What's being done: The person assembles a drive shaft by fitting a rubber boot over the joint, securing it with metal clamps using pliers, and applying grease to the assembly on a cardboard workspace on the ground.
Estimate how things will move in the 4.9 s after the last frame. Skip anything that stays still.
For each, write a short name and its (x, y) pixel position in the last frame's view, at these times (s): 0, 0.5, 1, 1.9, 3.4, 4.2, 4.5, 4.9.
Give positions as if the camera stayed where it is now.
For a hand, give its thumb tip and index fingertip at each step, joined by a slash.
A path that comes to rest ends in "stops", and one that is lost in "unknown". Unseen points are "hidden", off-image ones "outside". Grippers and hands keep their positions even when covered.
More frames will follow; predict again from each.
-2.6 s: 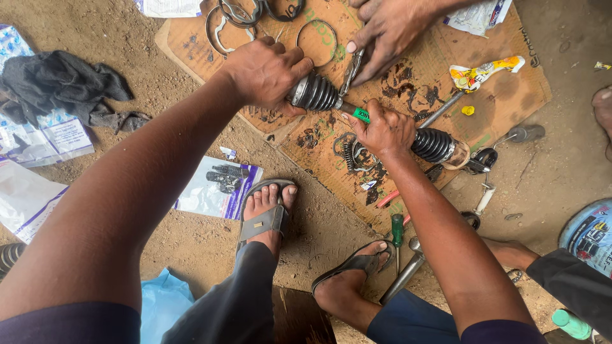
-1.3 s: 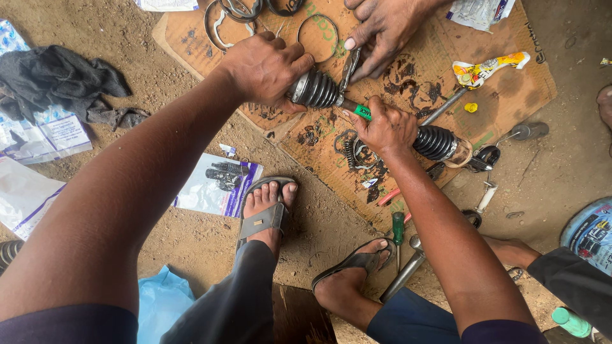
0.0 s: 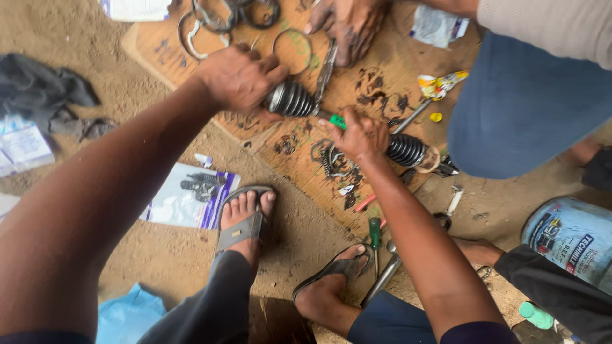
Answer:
drive shaft with black rubber boots and green label: (338, 121) (341, 119) (341, 119) (340, 122) (323, 128) (321, 135) stops
left hand: (277, 124)/(277, 72) (282, 124)/(275, 70) (280, 122)/(273, 72) (273, 123)/(270, 69) (326, 145)/(296, 133) (326, 140)/(301, 133) (327, 140)/(307, 128) (330, 144)/(307, 129)
right hand: (328, 125)/(346, 118) (329, 123)/(348, 118) (329, 121)/(348, 119) (394, 168)/(430, 123) (375, 185)/(390, 158) (359, 176)/(390, 149) (358, 171)/(388, 149) (358, 170)/(387, 148)

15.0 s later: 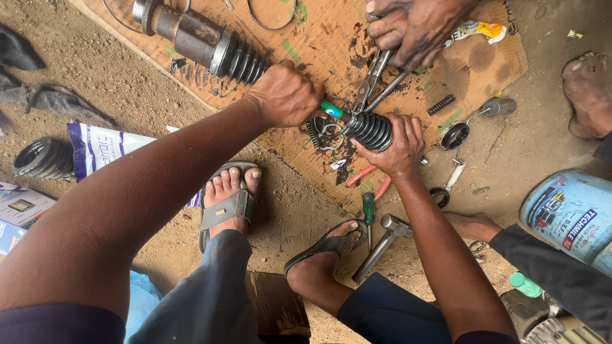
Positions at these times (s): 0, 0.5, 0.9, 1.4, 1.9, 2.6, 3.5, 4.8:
left hand: (314, 98)/(297, 96) (317, 98)/(296, 98) (319, 100)/(299, 97) (318, 100)/(299, 97) (318, 99)/(300, 97) (328, 110)/(299, 99) (325, 105)/(300, 98) (321, 100)/(300, 97)

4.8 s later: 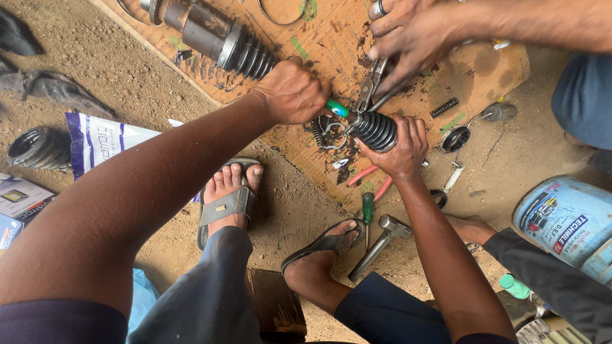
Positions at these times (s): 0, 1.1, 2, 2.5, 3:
drive shaft with black rubber boots and green label: (322, 100) (322, 100) (323, 99) (319, 94) (371, 141)
left hand: (323, 97)/(303, 93) (322, 97)/(304, 91) (321, 93)/(302, 95) (323, 120)/(324, 86) outside
right hand: (358, 139)/(392, 115) (359, 138)/(392, 115) (360, 137)/(394, 114) (360, 138)/(393, 111) (365, 153)/(376, 124)

